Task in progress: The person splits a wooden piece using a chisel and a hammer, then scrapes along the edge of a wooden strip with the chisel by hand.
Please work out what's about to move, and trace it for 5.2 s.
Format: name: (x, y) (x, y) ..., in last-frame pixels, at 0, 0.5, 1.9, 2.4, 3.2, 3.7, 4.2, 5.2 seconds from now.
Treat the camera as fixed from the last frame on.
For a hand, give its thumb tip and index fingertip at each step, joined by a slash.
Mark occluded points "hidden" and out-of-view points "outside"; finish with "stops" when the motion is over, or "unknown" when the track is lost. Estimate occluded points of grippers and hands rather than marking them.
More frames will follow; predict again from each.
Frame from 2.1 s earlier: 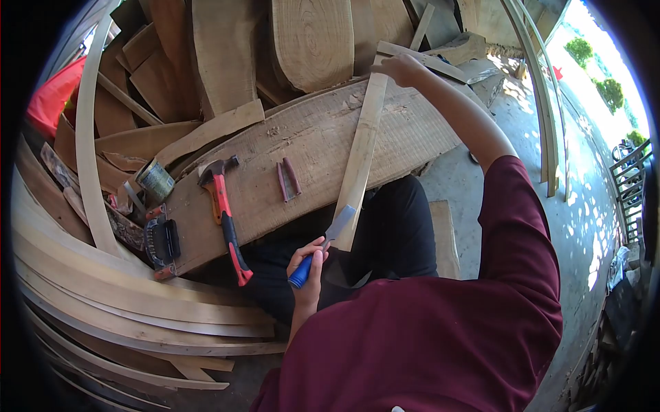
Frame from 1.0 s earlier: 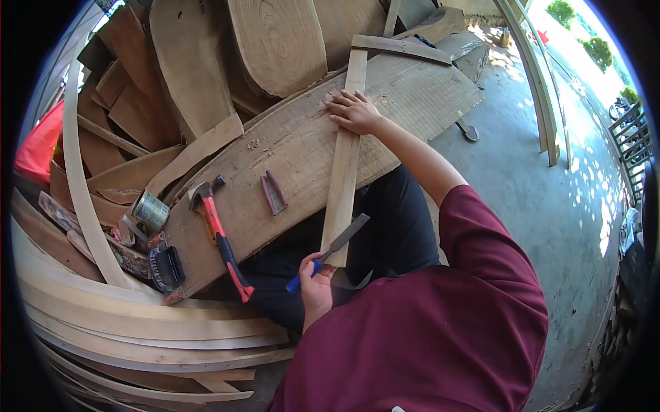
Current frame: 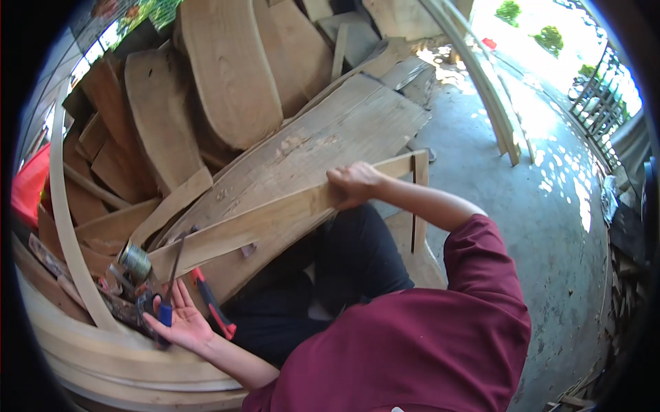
blue-handled chisel: (170, 288) (229, 284) (240, 315) (265, 304) (251, 287) (290, 256) (294, 246) (300, 236)
L-shaped wooden strip frame: (315, 200) (370, 99) (344, 191) (347, 194) (312, 195) (304, 193) stops
left hand: (145, 316)/(156, 298) (179, 308)/(204, 285) (192, 335)/(216, 316) (222, 314)/(247, 302) (221, 303)/(238, 295) (286, 261)/(296, 257) (291, 253)/(293, 250) (317, 246)/(309, 231)
right hand: (338, 205)/(338, 179) (353, 114)/(374, 97) (322, 188)/(348, 175) (355, 210)/(380, 205) (335, 225)/(346, 237) (330, 229)/(340, 241) stops

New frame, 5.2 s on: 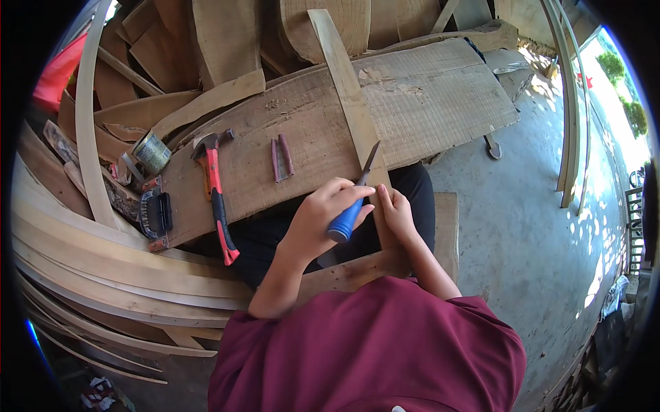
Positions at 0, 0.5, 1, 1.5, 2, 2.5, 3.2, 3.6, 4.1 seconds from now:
blue-handled chisel: (358, 191) (380, 192) (380, 188) (389, 199) (386, 182) (389, 190) (380, 150) (382, 178) (381, 169)
left hand: (372, 211)/(371, 190) (391, 221)/(388, 207) (396, 217)/(389, 205) (404, 223)/(400, 203) (394, 207)/(399, 184) (393, 212)/(398, 194) (398, 174)/(391, 167) (393, 202)/(392, 192) (389, 191)/(391, 183)
right hand: (380, 187)/(381, 199) (379, 189)/(380, 199) (378, 191)/(380, 200) (380, 196)/(380, 196) (380, 198)/(377, 195) (379, 196)/(377, 192) (377, 196)/(379, 185) (378, 197)/(378, 197) (379, 197)/(378, 198)

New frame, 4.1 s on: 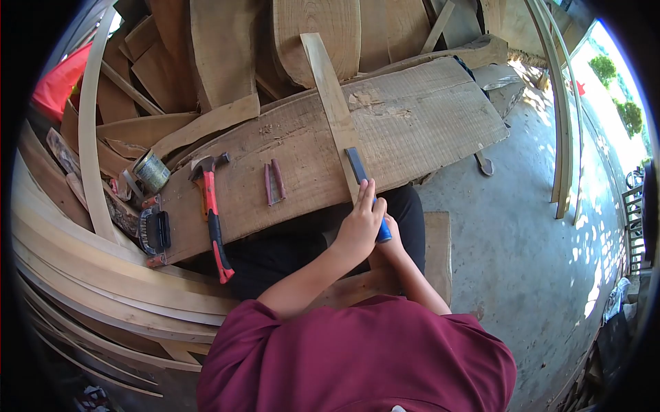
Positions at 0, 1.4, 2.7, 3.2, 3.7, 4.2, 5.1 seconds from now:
blue-handled chisel: (368, 193) (366, 164) (367, 171) (370, 177) (372, 174) (370, 178) (357, 132)
left hand: (376, 214)/(378, 206) (383, 183)/(377, 173) (378, 189)/(375, 177) (382, 193)/(380, 183) (380, 188)/(382, 179) (375, 185)/(377, 175) (365, 146)/(367, 143)

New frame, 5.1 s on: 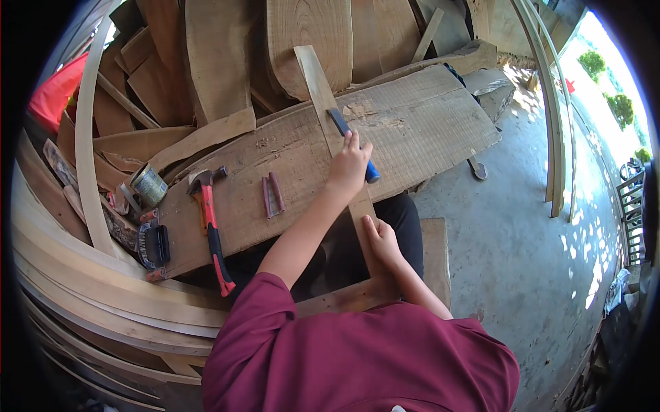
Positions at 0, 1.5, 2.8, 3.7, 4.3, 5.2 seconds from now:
blue-handled chisel: (353, 143) (355, 131) (340, 122) (358, 223) (346, 168) (336, 143)
left hand: (361, 157)/(363, 154) (362, 146)/(366, 136) (343, 139)/(348, 132) (364, 241)/(368, 233) (357, 184)/(357, 181) (342, 157)/(345, 154)

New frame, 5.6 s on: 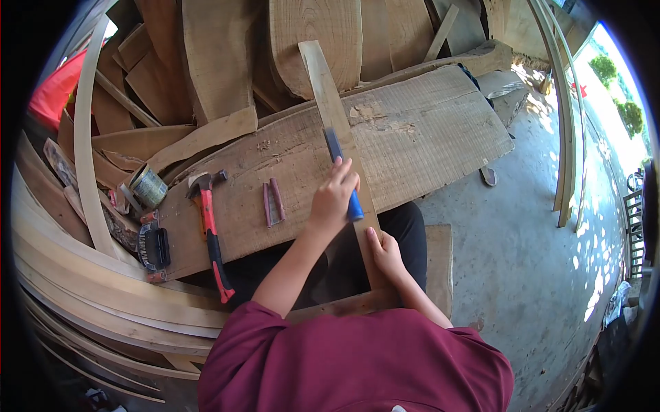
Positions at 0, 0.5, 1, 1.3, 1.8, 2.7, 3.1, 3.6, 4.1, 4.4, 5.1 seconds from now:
blue-handled chisel: (342, 172) (338, 134) (332, 124) (331, 118) (344, 146) (342, 103) (331, 68) (340, 147) (328, 61) (337, 109) (318, 61)
left hand: (350, 188)/(352, 187) (344, 148)/(347, 145) (337, 137)/(340, 135) (335, 129)/(338, 128) (348, 161)/(352, 158) (348, 114)/(350, 112) (339, 77)/(342, 73) (347, 163)/(349, 160) (336, 71)/(337, 66) (342, 124)/(345, 119) (326, 70)/(327, 65)

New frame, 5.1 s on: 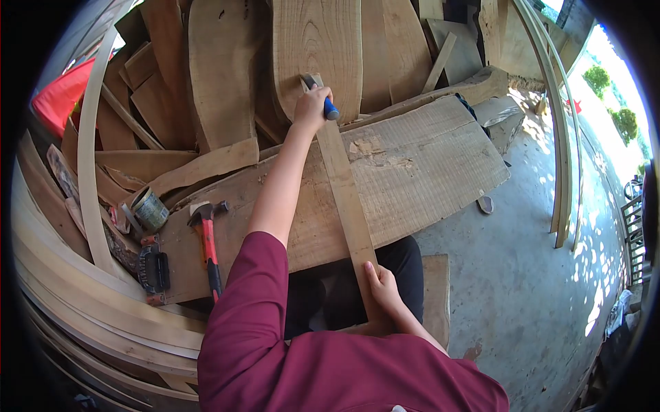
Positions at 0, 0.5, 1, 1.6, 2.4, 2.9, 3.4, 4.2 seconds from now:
blue-handled chisel: (320, 96) (341, 170) (329, 94) (328, 100) (330, 95) (331, 169) (323, 114) (323, 103)
left hand: (327, 105)/(328, 101) (345, 184)/(348, 182) (337, 104)/(338, 99) (340, 108)/(340, 103) (341, 105)/(341, 102) (338, 179)/(338, 181) (333, 123)/(334, 121) (332, 113)/(332, 111)

